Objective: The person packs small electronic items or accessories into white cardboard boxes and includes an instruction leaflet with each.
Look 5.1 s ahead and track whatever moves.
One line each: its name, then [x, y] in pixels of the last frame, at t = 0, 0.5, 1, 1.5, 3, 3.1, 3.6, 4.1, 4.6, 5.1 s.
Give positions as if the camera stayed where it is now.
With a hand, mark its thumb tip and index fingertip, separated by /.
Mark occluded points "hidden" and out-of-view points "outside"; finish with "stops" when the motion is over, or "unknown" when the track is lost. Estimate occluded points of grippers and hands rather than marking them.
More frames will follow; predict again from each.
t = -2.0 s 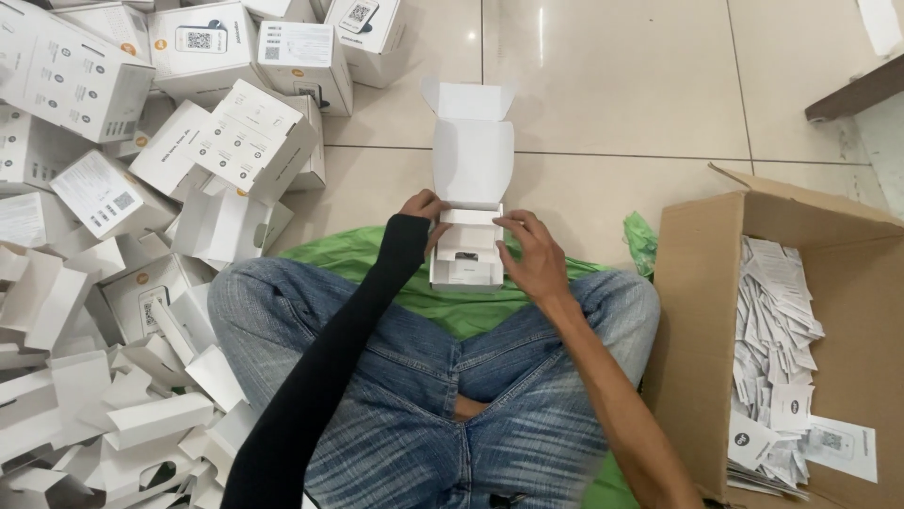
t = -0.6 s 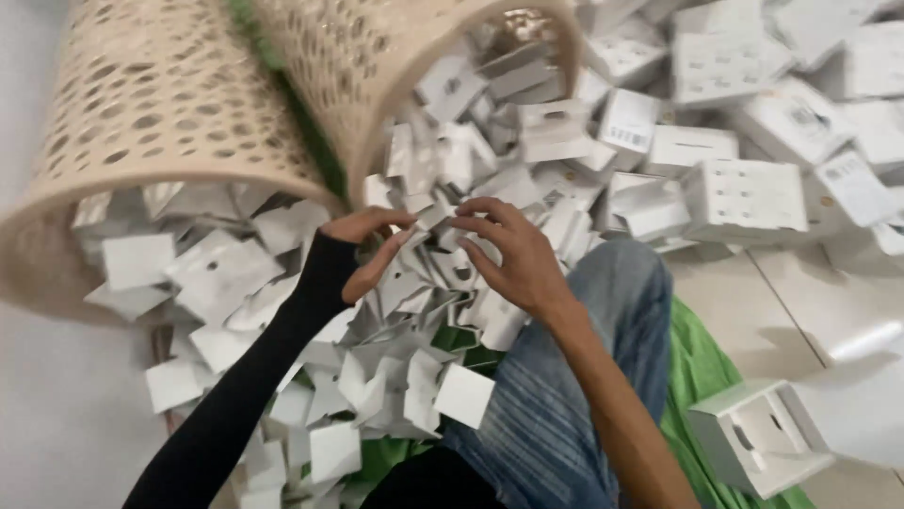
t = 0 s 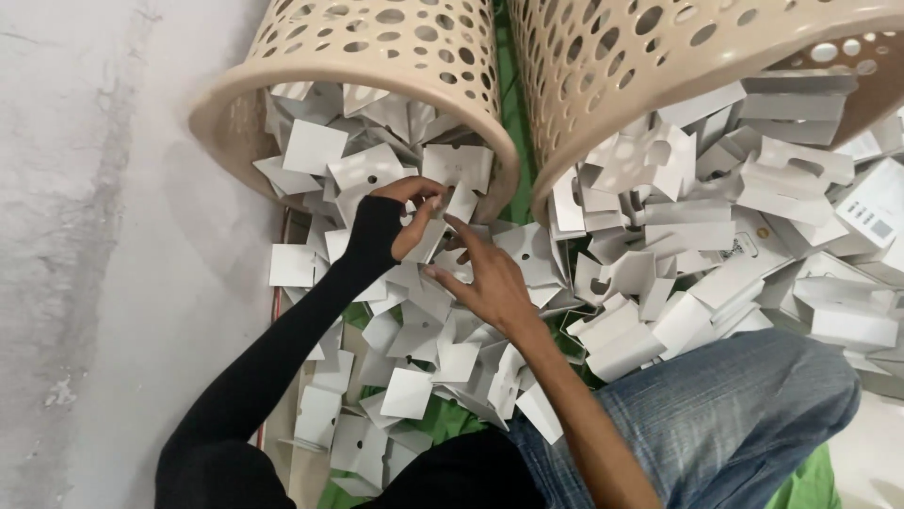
white cardboard cover insert: [449, 219] [580, 282] outside outside outside outside hidden hidden hidden hidden
left hand: [435, 201]/[442, 194] [526, 282]/[549, 219] outside outside outside outside outside outside outside outside
right hand: [428, 278]/[440, 231] [621, 301]/[631, 271] outside outside outside outside outside outside outside outside

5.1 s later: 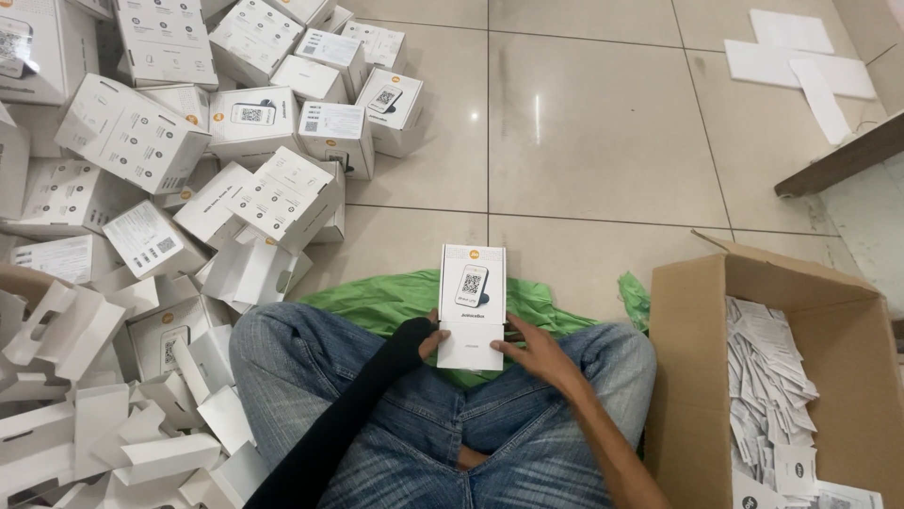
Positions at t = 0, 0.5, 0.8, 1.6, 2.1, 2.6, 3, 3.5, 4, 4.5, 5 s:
white product box: [472, 300] [474, 290] [481, 277] [486, 93] outside outside outside outside outside hidden hidden
white product box: [288, 199] [288, 199] [288, 199] [288, 199] [288, 199] [306, 204] [402, 238] [472, 282] [467, 295] [466, 294] [436, 270]
left hand: [446, 331]/[443, 316] [452, 336]/[443, 316] [446, 321]/[438, 317] [445, 313]/[454, 252] [260, 260]/[215, 211] [277, 217]/[264, 208] [390, 259]/[340, 192] [440, 325]/[459, 283] [443, 296]/[445, 298] [471, 230]/[471, 167] [644, 300]/[679, 256]
right hand: [494, 342]/[504, 313] [495, 337]/[504, 317] [499, 328]/[508, 325] [454, 313]/[458, 263] [298, 265]/[323, 212] [320, 224]/[343, 215] [435, 259]/[447, 198] [513, 282]/[506, 268] [509, 288]/[505, 279] [504, 319]/[509, 290] [751, 345]/[768, 324]

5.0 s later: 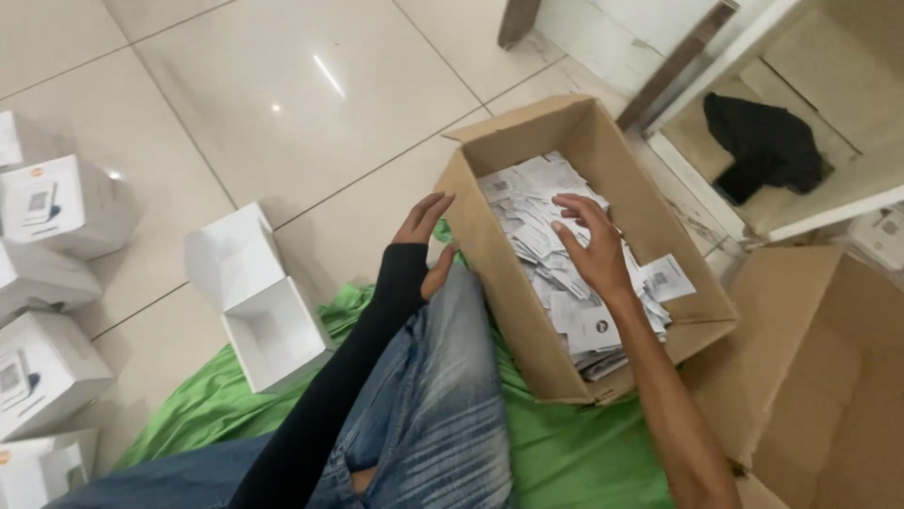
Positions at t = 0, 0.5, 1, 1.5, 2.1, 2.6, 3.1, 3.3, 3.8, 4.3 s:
bunch of instruction leaflets: hidden [549, 166] [573, 165] [573, 180] [590, 211] [572, 182] [552, 157] [536, 154] [533, 150] [530, 149]
left hand: [450, 248]/[450, 195] [529, 176]/[515, 133] [551, 153]/[553, 157] [543, 149]/[540, 151] [583, 180]/[575, 183] [541, 153]/[531, 161] [540, 140]/[521, 119] [520, 139]/[524, 135] [515, 138]/[520, 135] [525, 146]/[530, 141]
right hand: [556, 225]/[557, 200] [550, 197]/[557, 165] [608, 167]/[609, 159] [625, 167]/[622, 160] [615, 169]/[618, 181] [624, 164]/[628, 185] [584, 181]/[576, 176] [532, 205]/[539, 179] [537, 201]/[540, 186] [595, 142]/[592, 140]

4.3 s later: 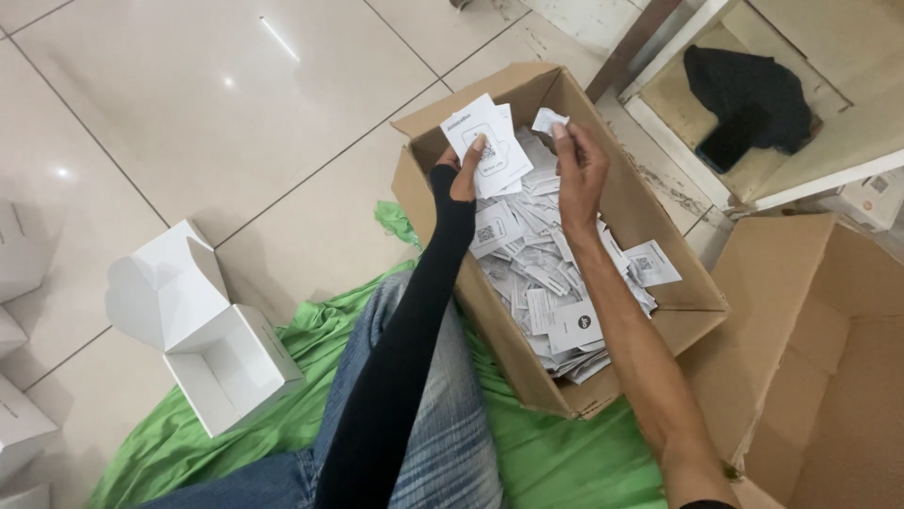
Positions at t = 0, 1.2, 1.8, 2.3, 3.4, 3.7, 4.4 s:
bunch of instruction leaflets: [486, 144] [291, 359] [254, 411] [254, 411] hidden hidden hidden
folded cardboard tray insert: hidden hidden hidden outside outside [178, 456] [224, 384]
left hand: [479, 142]/[485, 136] [287, 345]/[269, 331] outside outside outside [179, 417]/[164, 392] [227, 366]/[211, 346]
right hand: [554, 135]/[550, 132] [291, 379]/[264, 338] outside outside [144, 476]/[145, 486] [238, 351]/[227, 340] [265, 340]/[254, 338]

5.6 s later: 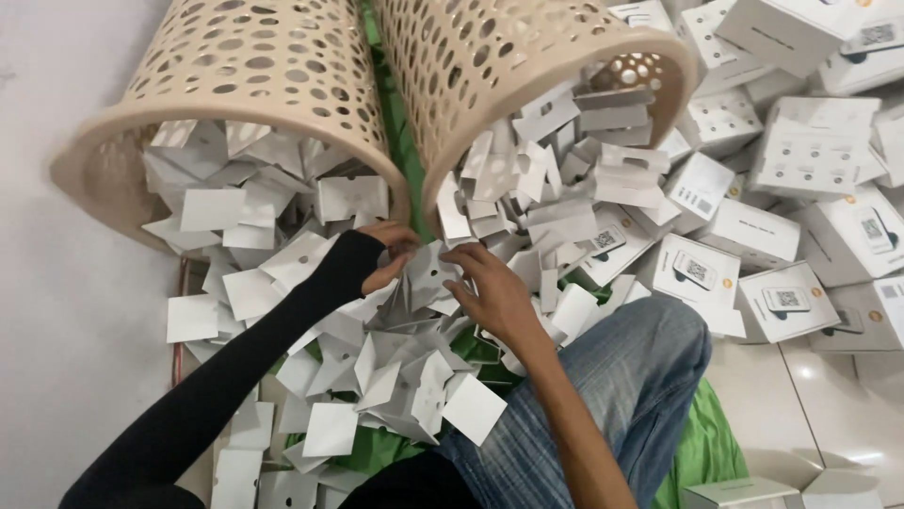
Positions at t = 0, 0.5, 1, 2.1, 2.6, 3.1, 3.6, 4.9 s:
white product box: [749, 495] [749, 495] [749, 495] [749, 495] outside outside outside outside
white cardboard cover insert: [427, 276] [417, 289] [659, 386] outside outside hidden hidden hidden
left hand: [407, 257]/[416, 243] [393, 314]/[416, 274] [615, 401]/[684, 349] [790, 507]/[854, 501] [824, 490]/[809, 440] outside outside [715, 507]/[773, 477]
right hand: [443, 285]/[440, 258] [450, 282]/[435, 269] [679, 372]/[670, 356] outside outside outside outside outside

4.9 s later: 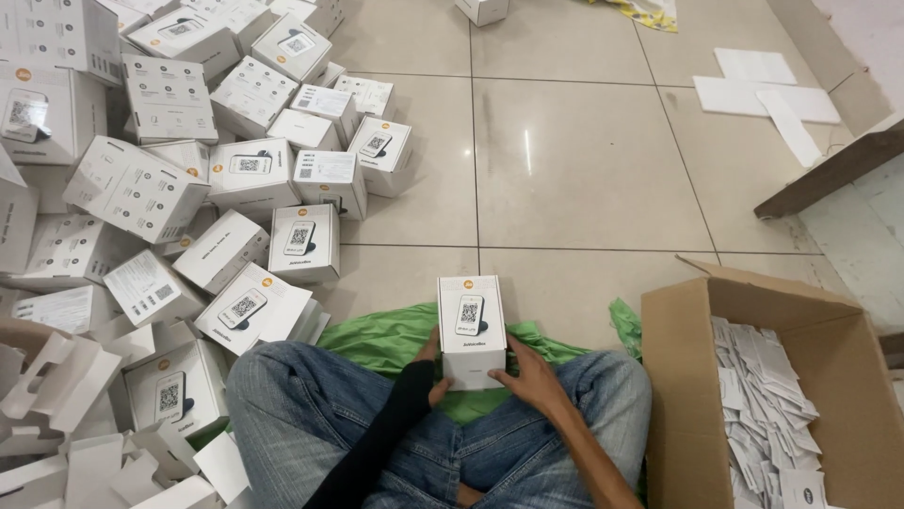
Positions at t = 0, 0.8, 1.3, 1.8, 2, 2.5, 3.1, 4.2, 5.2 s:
white product box: [472, 328] [479, 312] [506, 1] [506, 1] [506, 1] [506, 1] [506, 1] hidden hidden
white product box: [253, 311] [253, 311] [253, 311] [253, 311] [253, 311] [265, 311] [257, 281] [470, 330] [477, 305]
left hand: [453, 375]/[434, 324] [448, 348]/[460, 301] [483, 331]/[487, 308] [475, 326]/[473, 263] [434, 338]/[427, 274] [251, 334]/[207, 297] [242, 332]/[182, 310] [455, 357]/[451, 369] [458, 264]/[467, 255]
right hand: [489, 372]/[504, 329] [502, 342]/[503, 318] [498, 333]/[495, 310] [474, 328]/[479, 283] [455, 326]/[455, 285] [303, 326]/[313, 288] [296, 289]/[297, 261] [491, 334]/[504, 312] [496, 340]/[510, 311]

